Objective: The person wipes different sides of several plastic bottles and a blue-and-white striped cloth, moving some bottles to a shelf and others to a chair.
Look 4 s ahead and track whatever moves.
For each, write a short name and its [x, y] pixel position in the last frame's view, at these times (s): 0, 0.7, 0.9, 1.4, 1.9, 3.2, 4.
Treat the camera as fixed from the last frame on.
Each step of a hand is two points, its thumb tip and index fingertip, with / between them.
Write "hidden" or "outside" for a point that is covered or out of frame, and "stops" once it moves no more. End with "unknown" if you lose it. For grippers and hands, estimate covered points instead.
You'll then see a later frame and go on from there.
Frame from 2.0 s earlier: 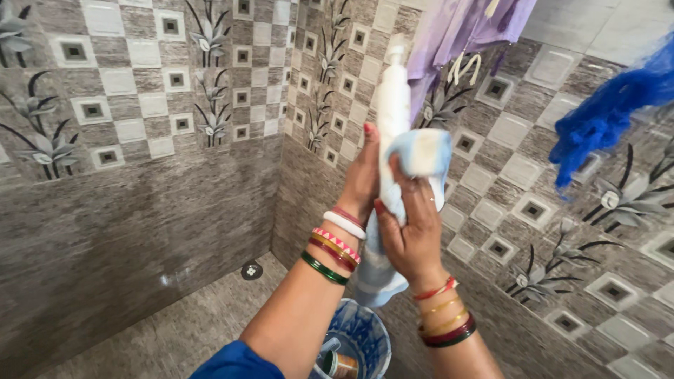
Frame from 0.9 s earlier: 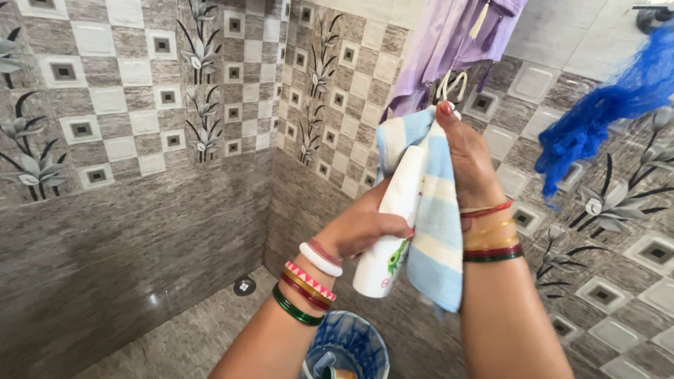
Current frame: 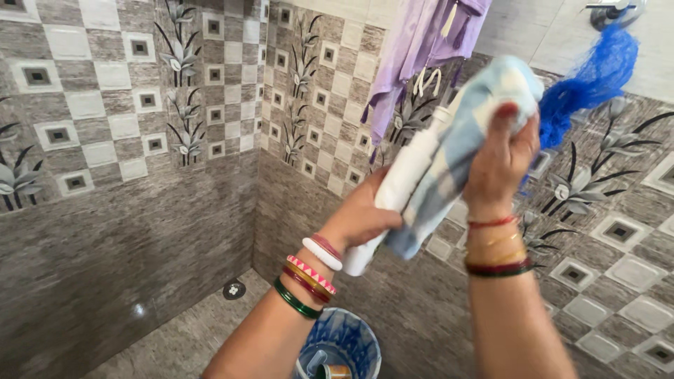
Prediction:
white pump bottle: [398, 189] [397, 222] [393, 224] [390, 222] [372, 170] [413, 125] [448, 174]
blue-and-white striped cloth: [458, 153] [440, 180] [434, 193] [423, 191] [381, 251] [391, 262] [411, 284]
left hand: [403, 217]/[409, 164] [399, 247]/[416, 207] [399, 243]/[415, 200] [403, 238]/[416, 196] [386, 187]/[382, 153] [424, 141]/[424, 124] [435, 222]/[435, 218]
right hand: [501, 105]/[488, 92] [450, 129]/[437, 112] [431, 137]/[425, 126] [457, 123]/[434, 128] [407, 188]/[393, 186] [390, 206]/[408, 169] [435, 196]/[435, 176]

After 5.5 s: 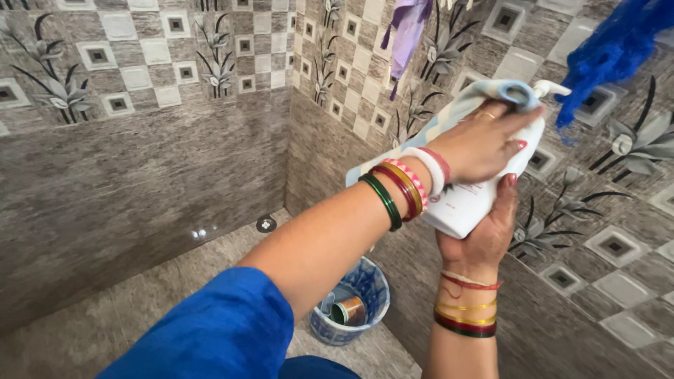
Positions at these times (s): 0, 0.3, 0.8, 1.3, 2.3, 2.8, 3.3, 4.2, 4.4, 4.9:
white pump bottle: [493, 174] [535, 162] [507, 164] [537, 154] [532, 165] [529, 158] [529, 129] [513, 115] [496, 96] [428, 84]
blue-and-white striped cloth: [442, 126] [446, 210] [438, 137] [444, 212] [487, 138] [442, 221] [447, 137] [420, 204] [404, 198] [385, 206]
left hand: [522, 145]/[542, 106] [512, 190]/[530, 148] [543, 152]/[568, 118] [515, 139]/[524, 98] [567, 171]/[589, 144] [499, 175]/[510, 136] [533, 185]/[560, 153] [495, 145]/[490, 100] [487, 141]/[482, 110] [434, 113]/[441, 96]
right hand: [516, 177]/[489, 142] [552, 189]/[526, 152] [529, 173]/[504, 136] [499, 195]/[530, 147] [554, 181]/[531, 137] [541, 180]/[517, 151] [567, 175]/[534, 126] [508, 138]/[515, 110] [506, 142]/[503, 112] [454, 112]/[444, 81]

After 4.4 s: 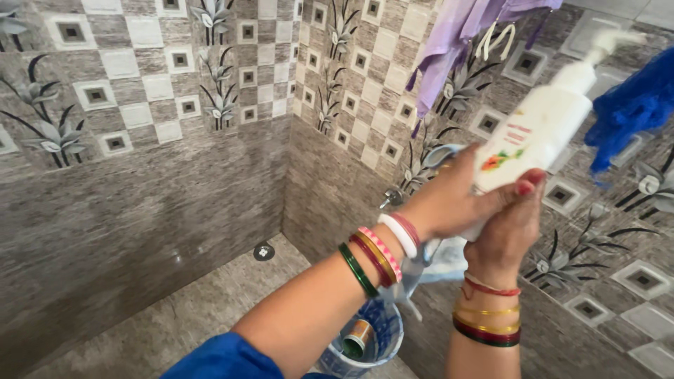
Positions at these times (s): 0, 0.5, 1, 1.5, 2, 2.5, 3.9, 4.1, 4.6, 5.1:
white pump bottle: [524, 142] [452, 131] [438, 144] [427, 122] [456, 129] [451, 113] [400, 122] [400, 118] [381, 124] [439, 145]
blue-and-white striped cloth: [437, 247] [418, 257] [432, 271] [484, 178] [470, 177] [442, 197] [414, 162] [414, 168] [430, 205] [459, 181]
left hand: [530, 193]/[505, 153] [468, 163]/[461, 140] [446, 162]/[454, 163] [437, 140]/[430, 122] [454, 138]/[441, 114] [442, 111]/[434, 102] [378, 109]/[390, 109] [415, 115]/[425, 116] [381, 122]/[397, 125] [442, 181]/[456, 141]
right hand: [543, 190]/[526, 154] [486, 160]/[467, 128] [459, 199]/[448, 204] [548, 154]/[522, 132] [509, 89]/[481, 85] [461, 164]/[461, 142] [407, 170]/[422, 140] [396, 194]/[418, 161] [437, 183]/[452, 154] [476, 87]/[481, 78]

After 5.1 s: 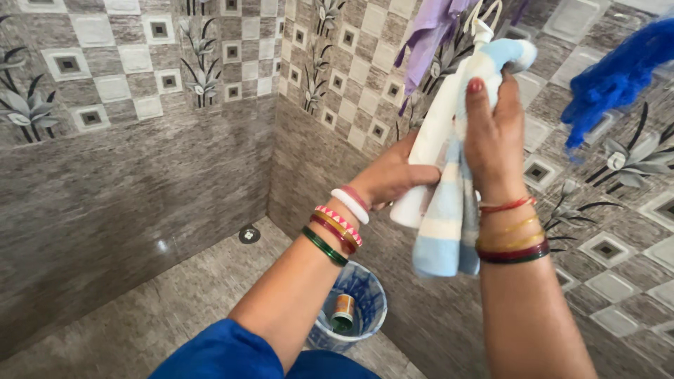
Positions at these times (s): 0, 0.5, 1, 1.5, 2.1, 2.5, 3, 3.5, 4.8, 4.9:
white pump bottle: [435, 137] [436, 144] [441, 97] [449, 113] [479, 101] [489, 128] [572, 152] [531, 122] [508, 129] [521, 149]
blue-and-white striped cloth: [455, 174] [454, 187] [398, 232] [435, 203] [421, 238] [497, 237] [557, 250] [488, 253] [502, 224] [505, 252]
left hand: [438, 174]/[451, 134] [432, 183]/[440, 160] [449, 133]/[432, 110] [455, 150]/[457, 111] [474, 131]/[462, 109] [492, 161]/[469, 119] [557, 185]/[547, 142] [521, 154]/[485, 106] [510, 150]/[511, 128] [533, 161]/[535, 133]
right hand: [475, 80]/[478, 70] [488, 82]/[470, 78] [443, 160]/[428, 145] [510, 94]/[474, 91] [467, 186]/[486, 165] [552, 207]/[575, 185] outside/[600, 116] [522, 211]/[544, 189] [522, 202]/[543, 160] [559, 179]/[556, 146]

